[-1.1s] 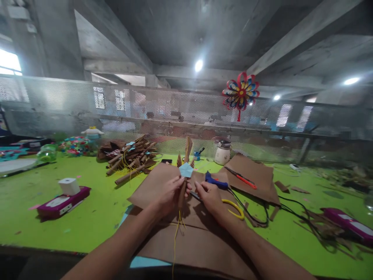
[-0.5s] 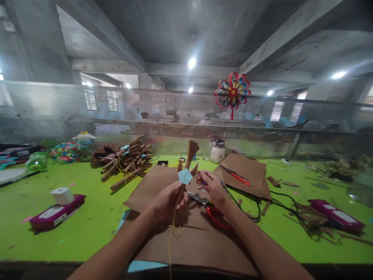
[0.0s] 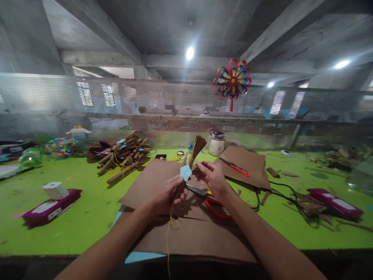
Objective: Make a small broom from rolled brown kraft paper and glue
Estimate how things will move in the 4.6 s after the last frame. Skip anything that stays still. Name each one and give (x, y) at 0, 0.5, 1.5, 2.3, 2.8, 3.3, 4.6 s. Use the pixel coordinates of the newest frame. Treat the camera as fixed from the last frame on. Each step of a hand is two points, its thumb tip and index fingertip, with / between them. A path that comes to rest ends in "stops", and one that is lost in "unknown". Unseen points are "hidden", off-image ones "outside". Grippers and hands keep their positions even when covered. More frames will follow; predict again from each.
small brown paper broom with blue star: (187, 172) (183, 170) (173, 168) (170, 164) (175, 166) stops
blue hot glue gun: hidden hidden (204, 174) (199, 166) (198, 167) stops
left hand: (184, 179)/(188, 181) (181, 177)/(187, 181) (170, 172)/(175, 176) (174, 175)/(176, 174) (181, 179)/(179, 181) stops
right hand: (201, 166)/(198, 166) (197, 169)/(193, 169) (214, 178)/(208, 172) (204, 173)/(201, 182) (203, 175)/(203, 183) (203, 176)/(202, 184) (201, 178)/(202, 185)

